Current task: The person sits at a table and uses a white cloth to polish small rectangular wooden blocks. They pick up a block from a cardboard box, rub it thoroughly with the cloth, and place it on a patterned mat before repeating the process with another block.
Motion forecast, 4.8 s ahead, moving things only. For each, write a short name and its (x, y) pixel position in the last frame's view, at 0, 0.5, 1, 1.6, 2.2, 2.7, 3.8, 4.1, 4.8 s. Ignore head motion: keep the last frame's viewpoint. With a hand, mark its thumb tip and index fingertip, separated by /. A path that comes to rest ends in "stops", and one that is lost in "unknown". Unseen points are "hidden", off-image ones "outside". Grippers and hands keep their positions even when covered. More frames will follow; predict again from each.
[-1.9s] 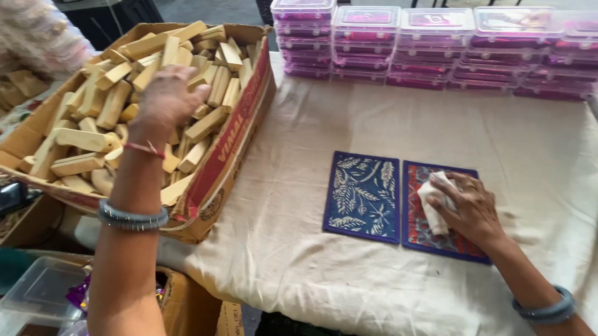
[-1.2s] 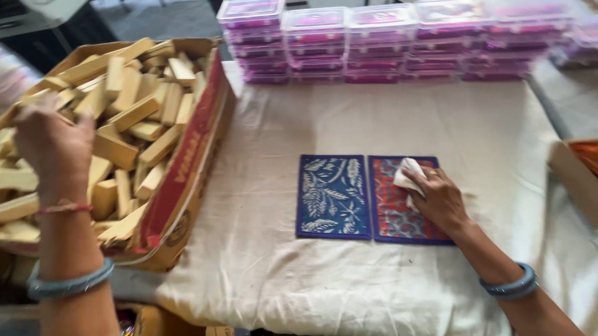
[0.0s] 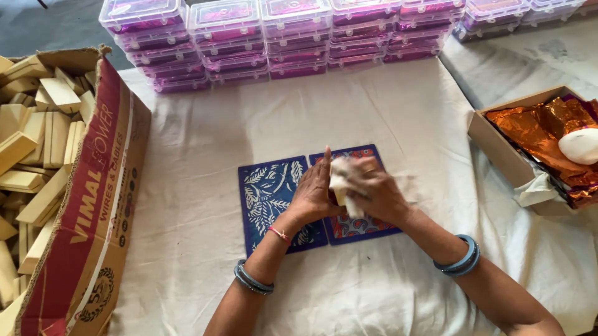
white polishing cloth: (344, 179) (337, 166) (345, 201) (343, 197) (345, 201) (341, 192) (354, 177) (340, 202) (337, 204)
small rectangular wooden block: (340, 191) (342, 189) (341, 179) (341, 177) (341, 177) (338, 175) (340, 185) (347, 172) (342, 171)
left hand: (348, 216)/(325, 147) (350, 216)/(328, 147) (352, 207)/(326, 145) (350, 211)/(328, 146) (350, 209)/(328, 147) (345, 212)/(329, 147) (336, 175)/(346, 160) (326, 169)/(351, 165) (327, 171)/(343, 168)
right hand: (347, 184)/(343, 163) (337, 176)/(330, 162) (348, 209)/(341, 199) (347, 209)/(340, 193) (346, 210)/(340, 195) (339, 195)/(335, 179) (353, 194)/(348, 177) (338, 214)/(331, 195) (337, 218)/(330, 202)

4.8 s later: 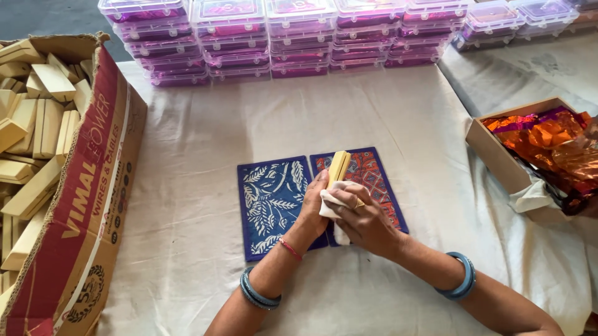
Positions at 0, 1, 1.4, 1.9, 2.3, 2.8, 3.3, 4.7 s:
white polishing cloth: (335, 203) (342, 188) (354, 179) (341, 195) (368, 190) (334, 207) (364, 179) (352, 184)
small rectangular wooden block: (338, 171) (332, 179) (338, 186) (335, 182) (344, 195) (334, 179) (345, 197) (332, 188)
left hand: (323, 171)/(339, 167) (319, 168)/(336, 164) (329, 170)/(342, 164) (313, 165)/(339, 164) (344, 178)/(356, 192) (321, 169)/(339, 171) (350, 182)/(359, 179) (318, 165)/(334, 156)
right hand: (334, 218)/(327, 202) (346, 196)/(341, 175) (353, 192)/(347, 173) (343, 208)/(331, 196) (366, 173)/(354, 169) (338, 217)/(329, 199) (362, 174)/(362, 158) (352, 182)/(352, 161)

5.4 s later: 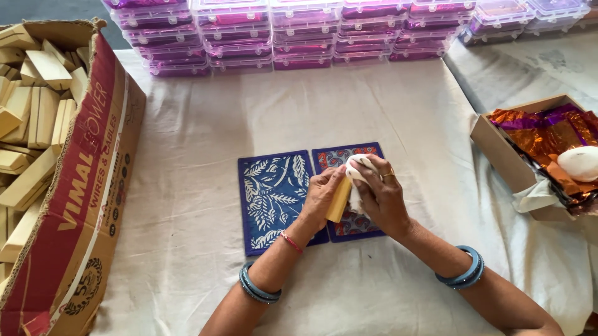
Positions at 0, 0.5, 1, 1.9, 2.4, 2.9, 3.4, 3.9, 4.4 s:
white polishing cloth: (359, 175) (336, 206) (350, 203) (362, 183) (336, 196) (361, 184) (349, 182) (302, 195) (307, 191)
small rectangular wooden block: (340, 198) (322, 180) (327, 180) (340, 200) (332, 188) (341, 203) (310, 174) (291, 167) (297, 169)
left hand: (341, 169)/(352, 173) (308, 160)/(325, 159) (309, 157)/(326, 160) (352, 175)/(360, 177) (327, 161)/(339, 154) (346, 173)/(360, 171) (294, 150)/(309, 140) (271, 143)/(288, 137) (279, 144)/(296, 148)
right hand: (356, 181)/(352, 162) (334, 225)/(324, 212) (341, 216)/(338, 209) (352, 180)/(353, 172) (344, 206)/(333, 183) (354, 179)/(353, 165) (345, 173)/(345, 157) (306, 205)/(299, 193) (308, 203)/(294, 194)

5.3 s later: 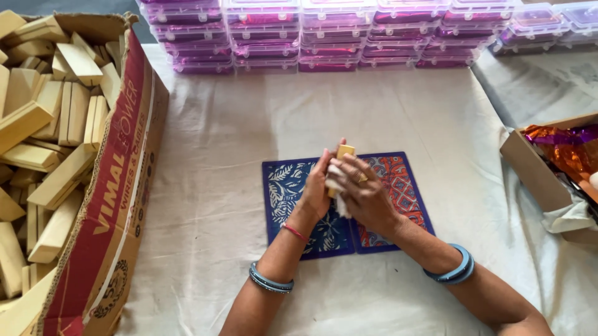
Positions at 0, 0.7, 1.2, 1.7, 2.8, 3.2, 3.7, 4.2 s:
white polishing cloth: (337, 183) (339, 190) (360, 176) (349, 205) (342, 197) (352, 189) (360, 175) (365, 179)
small rectangular wooden block: (341, 166) (324, 163) (340, 182) (335, 169) (324, 167) (333, 167) (347, 183) (331, 173)
left hand: (322, 150)/(344, 139) (316, 148)/(329, 145) (337, 160)/(352, 162) (321, 152)/(336, 153) (315, 152)/(324, 150) (317, 154)/(322, 146) (346, 161)/(357, 154) (322, 153)/(333, 144)
right hand: (339, 191)/(326, 177) (341, 203)/(325, 193) (357, 176)/(353, 162) (337, 218)/(330, 207) (334, 206)/(337, 179) (346, 196)/(348, 175) (359, 171)/(360, 154) (363, 174)/(362, 159)

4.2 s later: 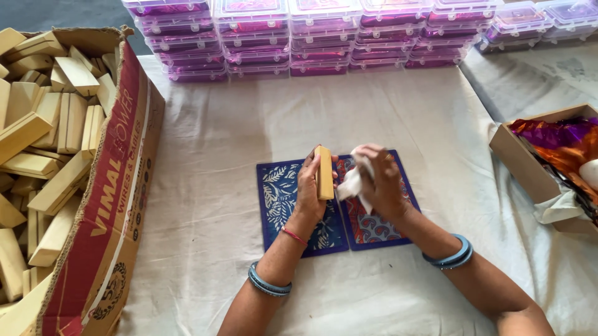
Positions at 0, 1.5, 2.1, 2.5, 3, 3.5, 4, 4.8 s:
white polishing cloth: (355, 178) (330, 206) (357, 171) (339, 189) (356, 185) (346, 211) (355, 176) (343, 212)
small rectangular wooden block: (324, 174) (326, 169) (346, 192) (337, 168) (339, 167) (328, 179) (349, 198) (339, 175)
left hand: (315, 154)/(325, 145) (317, 160)/(323, 145) (330, 160)/(354, 155) (314, 156)/(334, 147) (319, 155)/(332, 146) (310, 154)/(325, 145) (329, 162)/(364, 161) (309, 159)/(341, 153)
right hand: (353, 173)/(351, 158) (330, 217)/(328, 188) (355, 185)/(357, 158) (337, 208)/(328, 181) (344, 194)/(353, 170) (335, 214)/(339, 190) (349, 180)/(350, 156) (338, 220)/(329, 189)

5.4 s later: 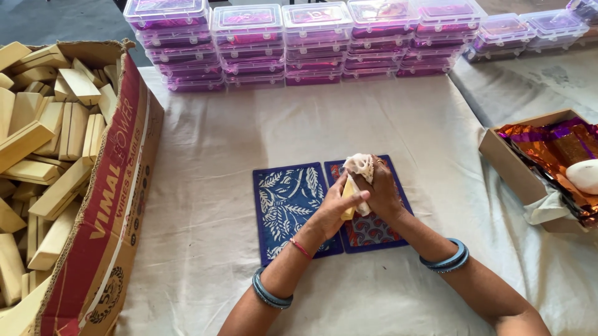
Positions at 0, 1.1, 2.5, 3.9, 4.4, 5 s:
white polishing cloth: (360, 171) (330, 209) (334, 206) (369, 178) (347, 191) (352, 187)
small rectangular wooden block: (349, 198) (318, 178) (335, 173) (337, 173) (331, 195) (338, 196)
left hand: (364, 190)/(358, 168) (306, 166)/(322, 160) (303, 164)/(334, 151) (316, 169)/(345, 171) (326, 168)/(344, 173) (323, 168)/(347, 164)
right hand: (352, 173)/(355, 162) (322, 224)/(315, 190) (322, 218)/(319, 182) (352, 171)/(358, 157) (333, 190)/(337, 163) (339, 186)/(346, 161)

